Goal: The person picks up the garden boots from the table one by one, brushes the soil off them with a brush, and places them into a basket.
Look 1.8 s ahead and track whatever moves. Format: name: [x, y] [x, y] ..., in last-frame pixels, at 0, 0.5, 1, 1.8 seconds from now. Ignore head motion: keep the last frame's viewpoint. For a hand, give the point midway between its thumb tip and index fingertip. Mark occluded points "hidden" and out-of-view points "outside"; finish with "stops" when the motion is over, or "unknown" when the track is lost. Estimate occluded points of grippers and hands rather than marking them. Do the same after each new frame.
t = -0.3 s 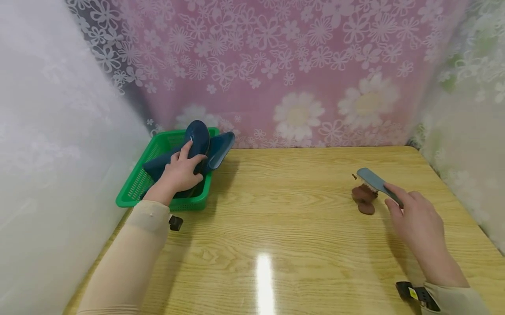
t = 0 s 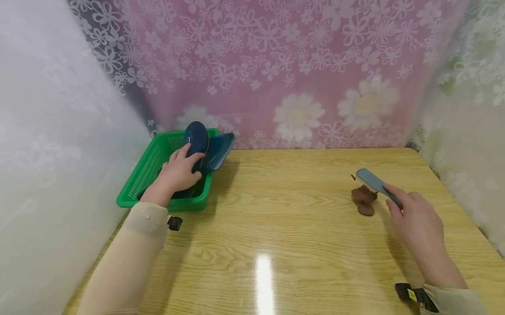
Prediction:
gray-blue scrub brush: [376, 184] [376, 184] [375, 183] [401, 192]
left hand: [208, 162] [225, 153] [262, 163] [286, 189]
right hand: [390, 193] [390, 194] [390, 193] [411, 193]

